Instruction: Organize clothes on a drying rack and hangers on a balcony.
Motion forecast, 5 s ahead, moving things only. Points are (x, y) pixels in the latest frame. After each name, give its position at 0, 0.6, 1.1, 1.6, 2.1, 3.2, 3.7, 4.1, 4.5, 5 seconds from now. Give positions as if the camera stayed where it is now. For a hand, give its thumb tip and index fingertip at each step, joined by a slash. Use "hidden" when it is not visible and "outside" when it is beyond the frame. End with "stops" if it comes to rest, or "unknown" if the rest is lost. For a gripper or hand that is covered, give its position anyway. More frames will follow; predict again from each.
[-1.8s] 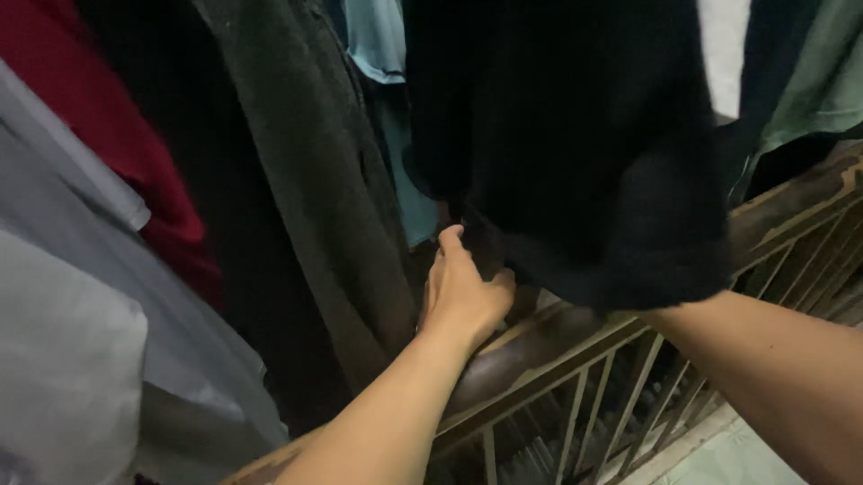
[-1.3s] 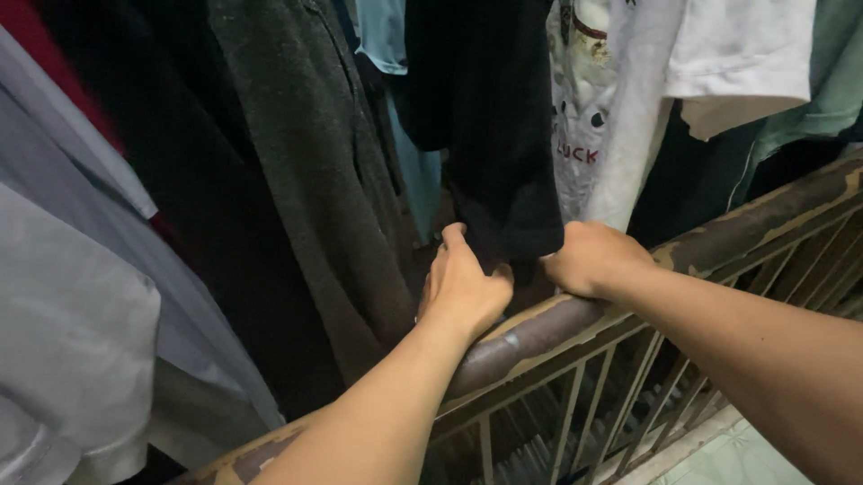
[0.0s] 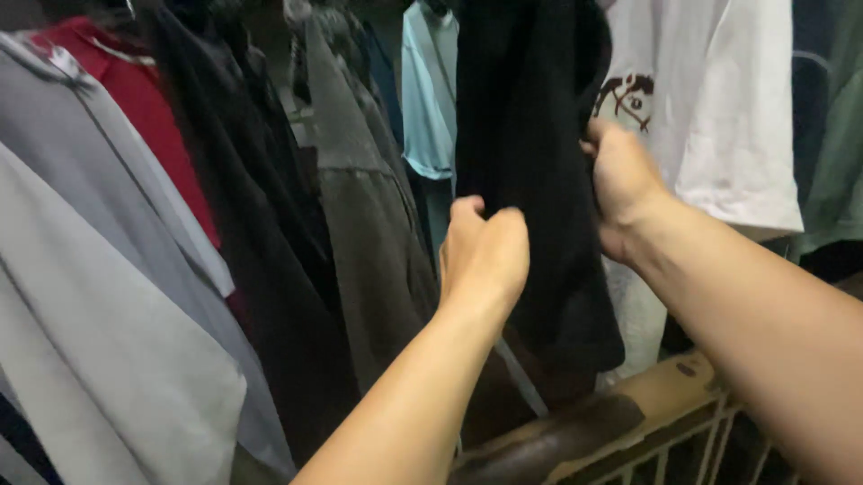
black sweatpants with cream drawstring: (537, 175) (577, 112) (492, 92) hidden hidden hidden hidden hidden hidden hidden
gray pants on wire hanger: (371, 229) (371, 229) (371, 229) (371, 229) (321, 217) (363, 229) (370, 220) (379, 237) (380, 238) (389, 210)
charcoal pants on peach hanger: (263, 242) (263, 242) (263, 242) (285, 242) (243, 233) outside stops
left hand: (503, 219)/(484, 211) (591, 158)/(511, 133) (501, 83)/outside (239, 15)/(244, 32) (201, 19)/(202, 28) (345, 2)/(323, 34) (385, 11)/(388, 39) (394, 83)/(307, 45) (382, 71)/(326, 51) (390, 46)/(373, 30)
right hand: (571, 124)/(540, 149) outside outside outside/(338, 0) outside/(240, 19) outside (378, 46)/(378, 75) (377, 110)/(359, 139) (369, 62)/(345, 82) outside/(300, 7)

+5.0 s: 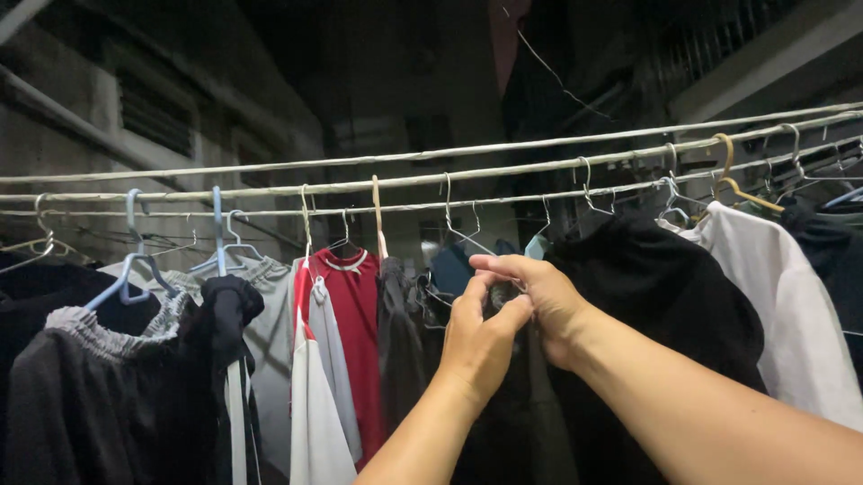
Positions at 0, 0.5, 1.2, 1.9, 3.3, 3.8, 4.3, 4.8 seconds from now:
black sweatpants with cream drawstring: (654, 330) (654, 330) (654, 330) (654, 330) (654, 330) (609, 361) (591, 382) (584, 403)
gray pants on wire hanger: (512, 397) (505, 388) (501, 376) (510, 383) (480, 398) (469, 391) (458, 412) (469, 407)
charcoal pants on peach hanger: (402, 350) (402, 350) (409, 383) (416, 384) (379, 372) stops
left hand: (525, 297)/(513, 281) (520, 275)/(514, 257) (431, 285)/(431, 288) (424, 265)/(422, 269) (484, 246)/(449, 231) (488, 273)/(483, 277) (474, 279)/(469, 282) (554, 260)/(517, 207)
right hand: (490, 257)/(469, 264) (494, 240)/(473, 242) (492, 245)/(472, 248) (510, 243)/(490, 240) (514, 242)/(508, 251) (612, 250)/(624, 256) (572, 276)/(588, 274) (558, 276)/(560, 244)

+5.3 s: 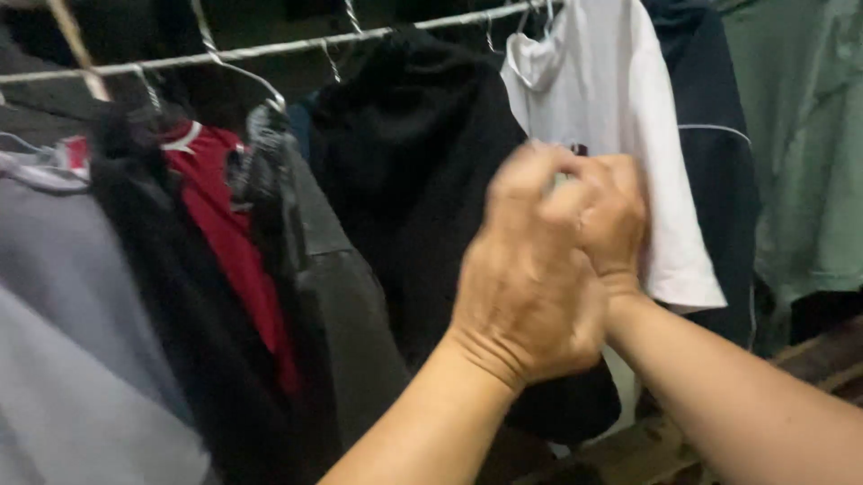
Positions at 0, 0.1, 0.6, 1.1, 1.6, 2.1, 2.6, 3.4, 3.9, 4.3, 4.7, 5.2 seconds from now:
black sweatpants with cream drawstring: (418, 216) (418, 216) (418, 216) (418, 216) (418, 216) (418, 216) (418, 216) (418, 216) (418, 216) (418, 216) (418, 216) (475, 269)
white horse-print T-shirt: (614, 148) (620, 161) (599, 183) (637, 179) (608, 180) (595, 179) (590, 182) (617, 183) (589, 179) (583, 182) (595, 181) (592, 180)
left hand: (559, 255)/(549, 172) (598, 270)/(600, 209) (647, 288)/(578, 243) (711, 321)/(703, 274) (594, 289)/(580, 261) (561, 306)/(536, 280) (579, 327)/(559, 290) (642, 144)/(588, 98) (638, 348)/(635, 349) (672, 373)/(664, 382) (623, 343)/(620, 325) (568, 246)/(520, 214)
right hand: (549, 187)/(560, 185) (583, 204)/(599, 179) (696, 215)/(754, 206) (748, 234)/(772, 239) (757, 218)/(734, 227) (739, 237)/(724, 247) (745, 252)/(729, 260) (751, 248)/(731, 258) (743, 248)/(721, 253) (744, 252)/(722, 256) (773, 249)/(748, 247) (784, 243)/(759, 239)

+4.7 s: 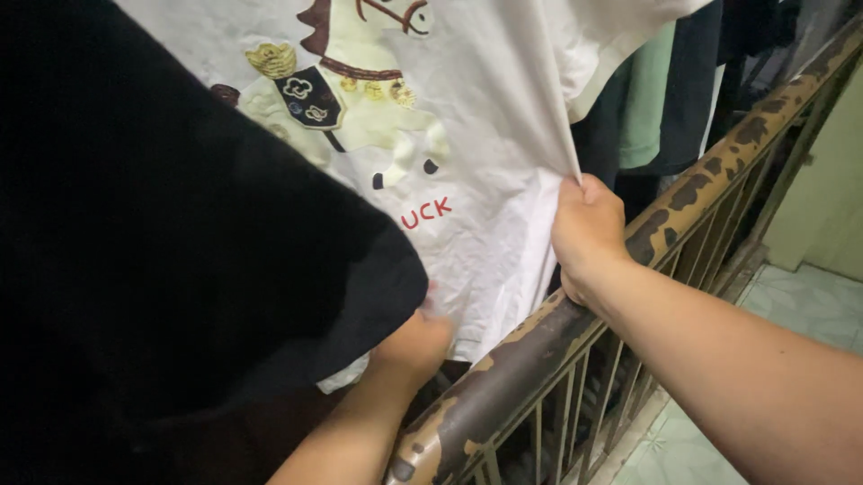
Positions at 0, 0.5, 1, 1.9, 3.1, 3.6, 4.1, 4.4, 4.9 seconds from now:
black sweatpants with cream drawstring: (162, 242) (88, 308) (36, 219) outside stops
white horse-print T-shirt: (351, 108) (350, 108) (353, 119) (360, 120) (353, 122) (348, 127) stops
left hand: (436, 316)/(432, 294) (338, 212)/(250, 172) (250, 139)/(200, 134) (205, 225)/(230, 208) (209, 236)/(199, 235) (205, 242)/(191, 244) (204, 248)/(185, 251) (201, 251)/(176, 256) (201, 251)/(171, 257)
right hand: (559, 181)/(537, 182) (568, 173)/(546, 172) (570, 173)/(547, 175) (569, 165)/(549, 170) (563, 172)/(548, 180) stops

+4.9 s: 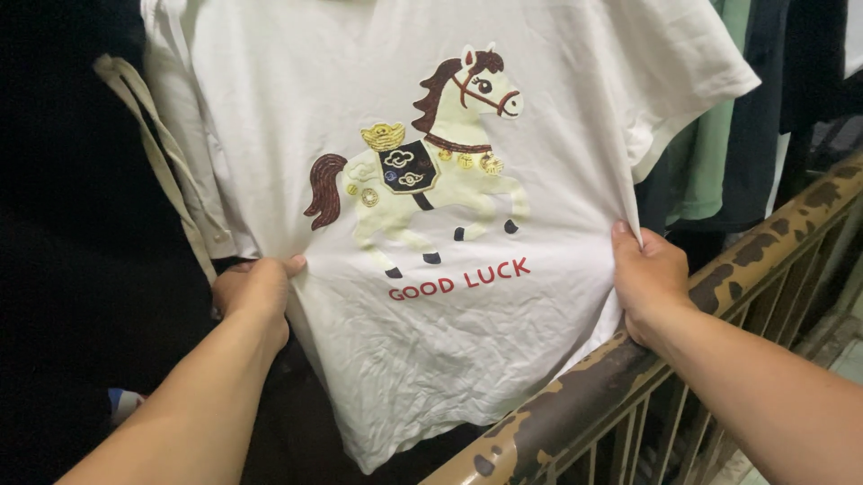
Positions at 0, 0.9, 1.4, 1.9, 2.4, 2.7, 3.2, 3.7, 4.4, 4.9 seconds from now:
white horse-print T-shirt: (429, 171) (430, 175) (428, 174) (438, 180) (441, 175) (445, 182) (455, 169) (444, 174) (413, 205) (332, 230)
left hand: (299, 264)/(274, 268) (307, 269)/(286, 275) (303, 274)/(293, 278) (302, 275)/(281, 286) (517, 159)/(478, 90) (521, 225)/(527, 166) (462, 228)/(452, 166) (471, 233)/(465, 211) (395, 231)/(395, 220) (228, 52)/(210, 43)
right hand: (620, 223)/(605, 232) (611, 233)/(593, 241) (603, 234)/(589, 244) (588, 235)/(573, 244) (585, 236)/(544, 247) (599, 234)/(561, 244) (599, 234)/(563, 245) (567, 270)/(552, 271) outside (306, 99)/(247, 75)

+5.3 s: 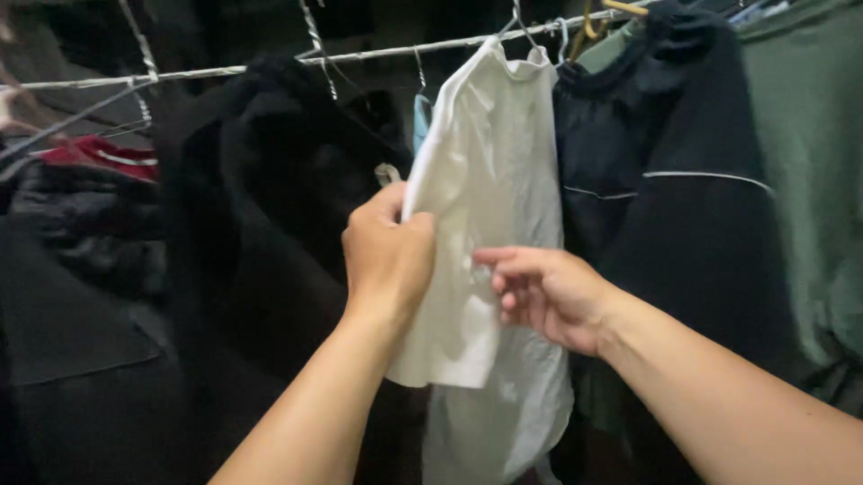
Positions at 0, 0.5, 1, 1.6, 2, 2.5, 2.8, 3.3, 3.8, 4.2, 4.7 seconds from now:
white horse-print T-shirt: (485, 256) (597, 241) (554, 248) (565, 238) (612, 243) (581, 247) stops
navy pants with white piping: (667, 202) (667, 202) (667, 202) (667, 202) (667, 202) (762, 210) (790, 206) (818, 140) stops
green long-sleeve shirt: (809, 189) (809, 189) (809, 189) (809, 189) (809, 189) (809, 189) (809, 189) (809, 189) outside outside outside
left hand: (427, 220)/(439, 195) (766, 253)/(713, 182) (733, 334)/(706, 254) (570, 317)/(575, 304) (592, 290)/(588, 279) (585, 267)/(568, 271) (618, 286)/(592, 277) outside outside/(840, 215) outside/(784, 187) outside/(778, 207)
right hand: (505, 259)/(482, 250) (814, 80)/(707, 119) (799, 117)/(722, 126) outside/(600, 11) outside/(651, 15) (733, 13)/(759, 34) (704, 8)/(725, 28) outside outside outside outside

